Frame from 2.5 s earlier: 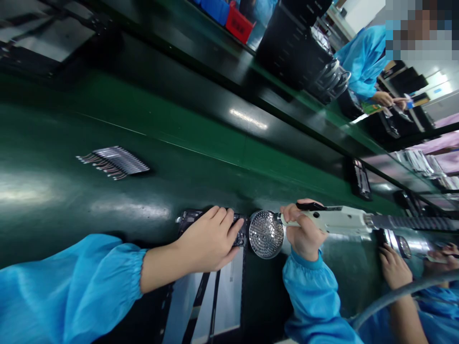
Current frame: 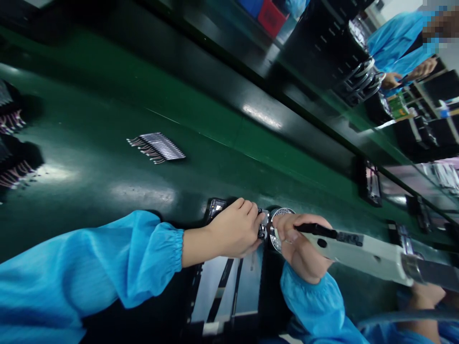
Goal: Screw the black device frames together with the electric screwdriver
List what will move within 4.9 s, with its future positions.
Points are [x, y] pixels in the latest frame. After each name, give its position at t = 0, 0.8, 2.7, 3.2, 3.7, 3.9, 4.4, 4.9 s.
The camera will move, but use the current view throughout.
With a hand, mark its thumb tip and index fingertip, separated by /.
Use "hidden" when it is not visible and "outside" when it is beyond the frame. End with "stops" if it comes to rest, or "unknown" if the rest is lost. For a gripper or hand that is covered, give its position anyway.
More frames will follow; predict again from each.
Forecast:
white electric screwdriver: [350, 252] [400, 252] [369, 192] [356, 191] [349, 198] [350, 198] [343, 202] [363, 204]
right hand: [289, 230]/[297, 226] [339, 226]/[359, 210] [356, 189]/[360, 187] [340, 186]/[353, 185] [337, 190]/[339, 198] [341, 192]/[337, 196] [330, 196]/[334, 192] [347, 199]/[337, 191]

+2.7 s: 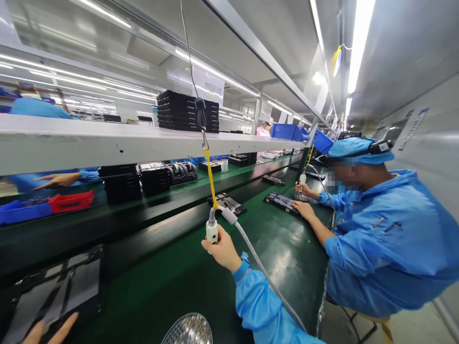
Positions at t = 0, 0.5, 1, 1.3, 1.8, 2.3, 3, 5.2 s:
white electric screwdriver: [212, 232] [213, 236] [213, 246] [212, 246] [211, 255] [214, 244] [201, 272] hidden
right hand: [203, 242]/[207, 236] [201, 248]/[209, 235] [201, 253]/[210, 253] [202, 253]/[208, 254] [198, 266]/[203, 256] [201, 258]/[203, 253] [177, 294]/[180, 278] unknown

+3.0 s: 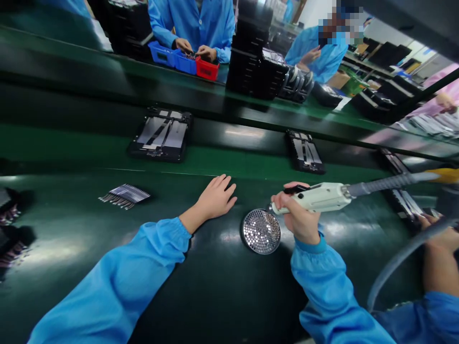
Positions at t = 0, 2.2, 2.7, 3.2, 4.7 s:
white electric screwdriver: [316, 199] hidden hidden [340, 191] [329, 181]
black device frame with silver panels: [306, 151] [306, 151] [306, 151] [306, 151] [202, 255]

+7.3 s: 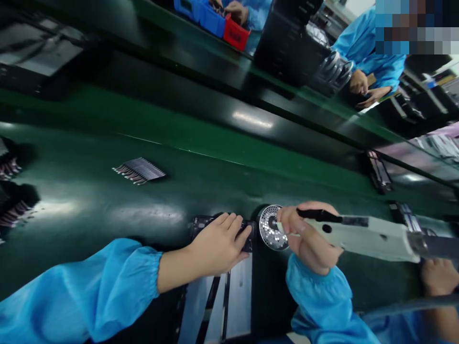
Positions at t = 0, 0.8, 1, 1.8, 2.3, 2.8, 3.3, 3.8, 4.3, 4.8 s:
white electric screwdriver: [355, 236] [323, 235] [324, 237] [343, 216] [332, 210] [329, 210] [336, 214] [314, 239] [305, 239] [304, 238]
left hand: [249, 254]/[250, 228] [252, 254]/[251, 225] [253, 253]/[251, 225] [242, 232]/[244, 210] [238, 229]/[244, 208] [240, 230]/[244, 208] [245, 239]/[246, 216] stops
right hand: [301, 218]/[309, 208] [277, 223]/[279, 213] [275, 224]/[277, 217] [301, 209]/[309, 196] [294, 204]/[301, 196] [292, 203]/[298, 195] [299, 207]/[306, 194] [264, 226]/[267, 215] [260, 226]/[262, 220] [260, 227]/[261, 215]

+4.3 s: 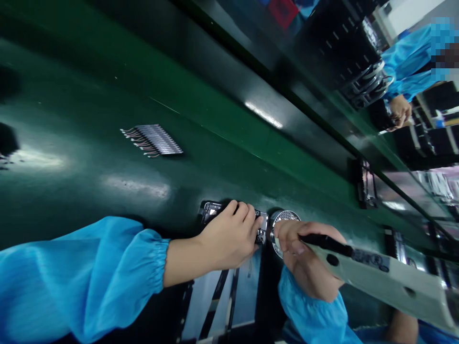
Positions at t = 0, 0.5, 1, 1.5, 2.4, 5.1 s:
white electric screwdriver: [369, 273] [368, 272] [410, 271] [405, 249] [429, 244] [440, 239]
left hand: [259, 242]/[260, 215] [258, 243]/[260, 216] [260, 242]/[255, 222] [255, 243]/[259, 227] unknown
right hand: [295, 238]/[303, 233] [294, 239]/[304, 228] [339, 249]/[361, 232] [372, 232]/[380, 229] [386, 217]/[407, 218] outside/[389, 218]

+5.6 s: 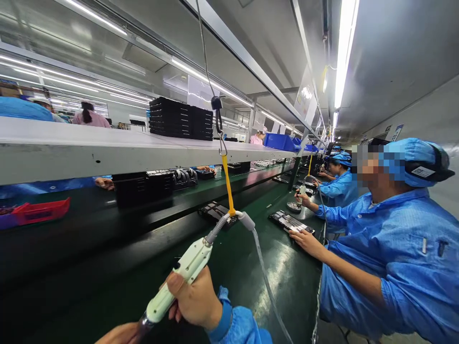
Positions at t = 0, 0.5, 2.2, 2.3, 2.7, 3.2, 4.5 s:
white electric screwdriver: [179, 279] [193, 259] [194, 252] [197, 255] [202, 253] [201, 267] [207, 259]
black device frame with silver panels: [215, 212] [215, 212] [194, 224] [181, 243] outside hidden hidden
right hand: [169, 275]/[173, 299] [170, 268]/[186, 278] [241, 227]/[236, 224] [219, 251]/[214, 239] [196, 275]/[194, 263] [191, 290]/[193, 281] [192, 282]/[195, 272]

